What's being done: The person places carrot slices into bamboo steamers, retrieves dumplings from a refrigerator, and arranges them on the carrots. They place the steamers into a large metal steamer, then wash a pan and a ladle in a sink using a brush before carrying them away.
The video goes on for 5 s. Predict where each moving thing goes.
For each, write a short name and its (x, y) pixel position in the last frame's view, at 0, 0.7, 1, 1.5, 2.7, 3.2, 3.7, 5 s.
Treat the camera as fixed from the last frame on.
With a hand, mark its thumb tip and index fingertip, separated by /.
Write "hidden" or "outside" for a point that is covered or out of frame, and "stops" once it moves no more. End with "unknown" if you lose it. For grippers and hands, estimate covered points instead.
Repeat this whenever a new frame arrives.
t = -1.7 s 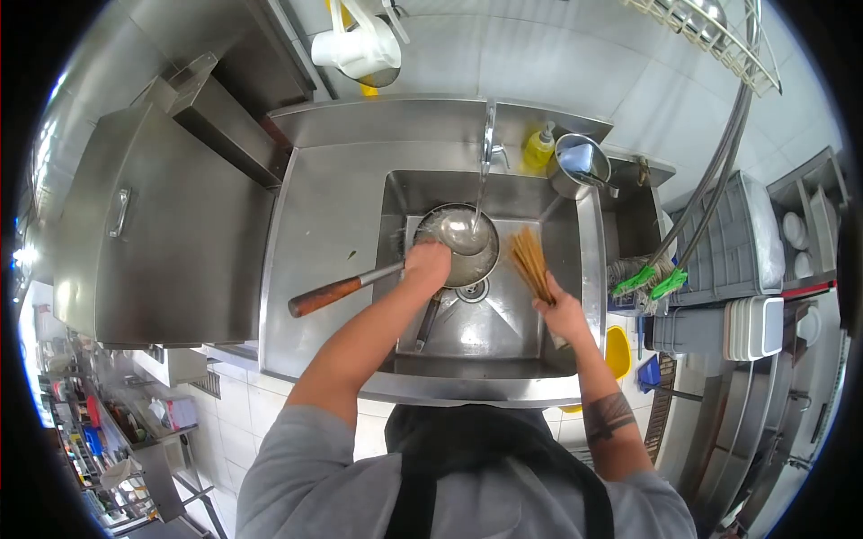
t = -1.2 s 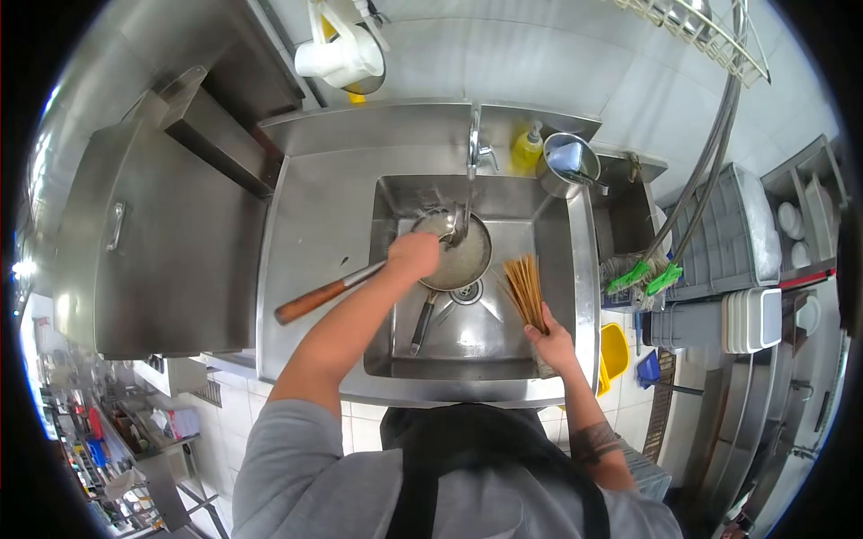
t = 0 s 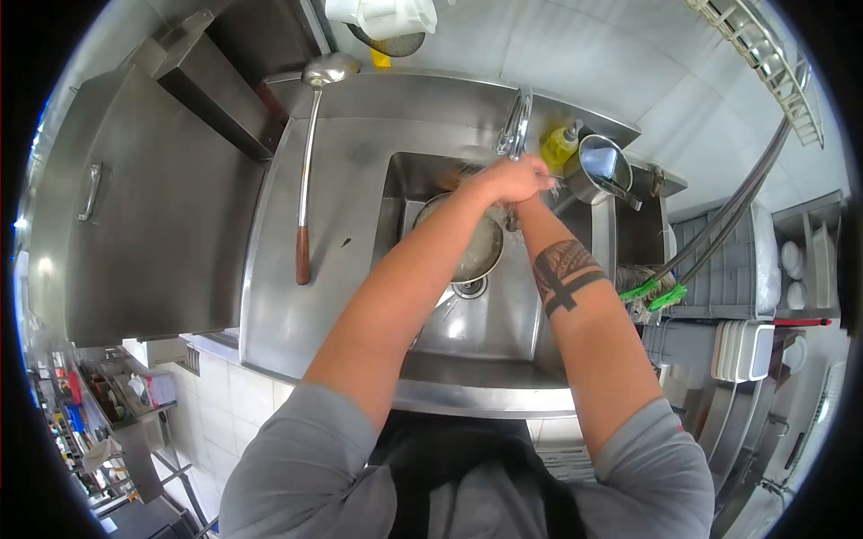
frying pan with black handle: (472, 248) (450, 254) (447, 233) (472, 257) (470, 251) (467, 259) stops
bamboo wok brush: hidden (545, 267) (551, 281) (491, 280) (468, 293) (490, 265) (477, 274) (461, 273)
left hand: (543, 176)/(533, 177) (449, 317)/(438, 324) (399, 303)/(397, 300) (433, 324)/(430, 326) (434, 320)/(431, 322) (419, 318)/(416, 318) (419, 322)/(417, 322) (414, 320)/(410, 317)
right hand: (474, 227)/(475, 218) (544, 291)/(551, 270) (549, 314)/(567, 283) (492, 293)/(490, 278) (459, 293)/(462, 285) (497, 291)/(500, 292) (477, 284)/(480, 275) (448, 276)/(452, 281)

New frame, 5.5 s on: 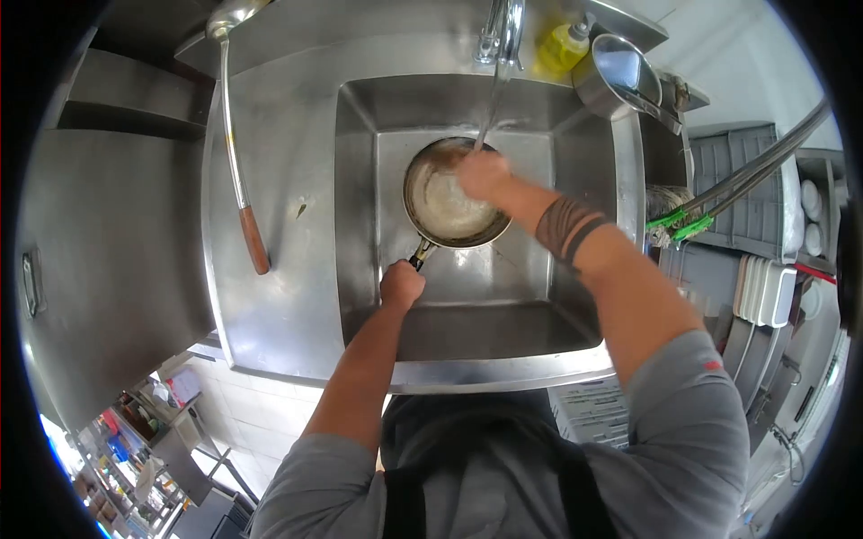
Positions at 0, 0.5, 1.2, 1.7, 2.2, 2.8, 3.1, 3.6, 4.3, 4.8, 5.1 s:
frying pan with black handle: (456, 194) (449, 190) (461, 194) (459, 197) (459, 194) (453, 191) (456, 200) (438, 196) (490, 183) (461, 190) (444, 194)
bamboo wok brush: (461, 166) (424, 194) (482, 176) (463, 229) (455, 188) (500, 187) (471, 188) (484, 182) hidden hidden hidden
left hand: (412, 277)/(411, 273) (411, 278)/(408, 275) (419, 279)/(419, 276) (413, 279)/(411, 276) (417, 278)/(416, 275) (409, 272)/(407, 269) (409, 277)/(408, 273) (408, 282)/(404, 275) (502, 106)/(512, 111) unknown
right hand: (474, 183)/(478, 178) (450, 204)/(453, 201) (496, 203)/(491, 197) (470, 244)/(469, 239) (464, 214)/(464, 209) (497, 214)/(501, 209) (442, 181)/(442, 172) (484, 205)/(484, 194) unknown

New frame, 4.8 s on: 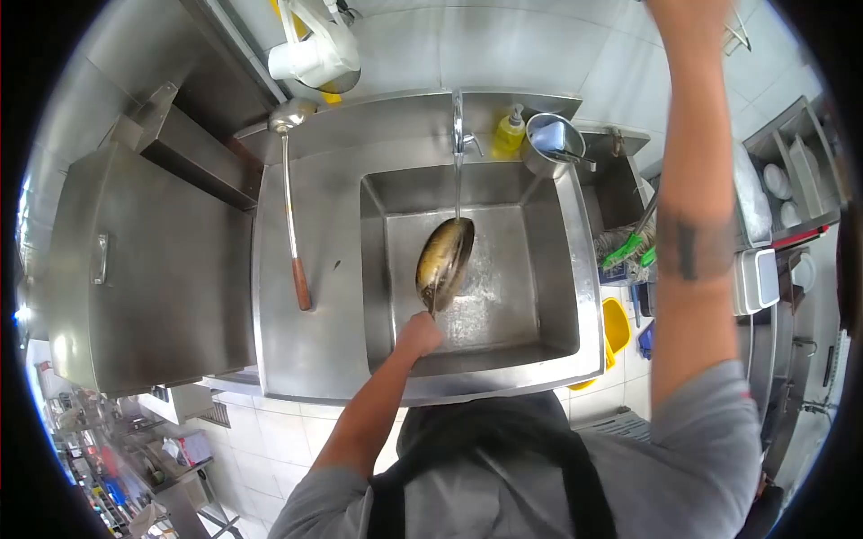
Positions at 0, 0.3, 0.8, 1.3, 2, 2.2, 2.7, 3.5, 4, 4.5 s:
frying pan with black handle: (450, 245) (439, 250) (454, 260) (450, 261) (450, 257) (456, 257) (458, 257) (498, 235) (494, 250) (447, 225)
blue sponge: (549, 137) (538, 139) (551, 150) (484, 216) (428, 289) (423, 247) (446, 260) (548, 118) (549, 142) (549, 142)

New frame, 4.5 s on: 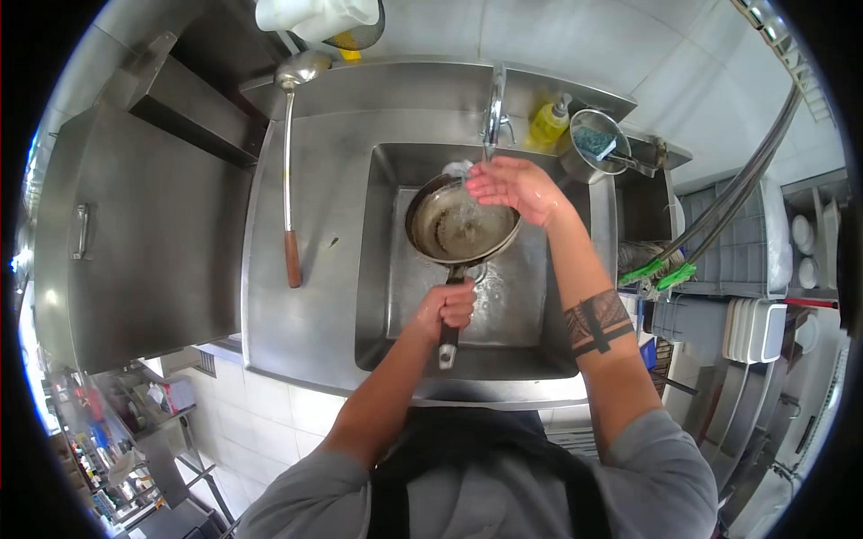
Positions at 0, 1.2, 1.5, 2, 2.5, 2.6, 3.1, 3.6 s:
long metal ladle with wooden handle: (287, 167) (287, 167) (287, 167) (287, 167) (287, 167) (287, 167) (286, 171) (197, 381)
frying pan with black handle: (462, 221) (484, 251) (459, 243) (438, 238) (401, 309) (356, 326) (231, 463) (240, 488)
left hand: (473, 285)/(456, 293) (465, 351)/(452, 340) (451, 352)/(437, 344) (408, 332)/(404, 324) (335, 389)/(334, 378) (311, 412)/(309, 405) (295, 503)/(295, 502) (277, 512)/(280, 513)
right hand: (487, 171)/(474, 177) (456, 211)/(457, 211) (482, 214)/(480, 218) (516, 177)/(517, 173) (541, 179)/(542, 178) (501, 205)/(502, 194) (257, 222)/(262, 223) (227, 434)/(230, 435)

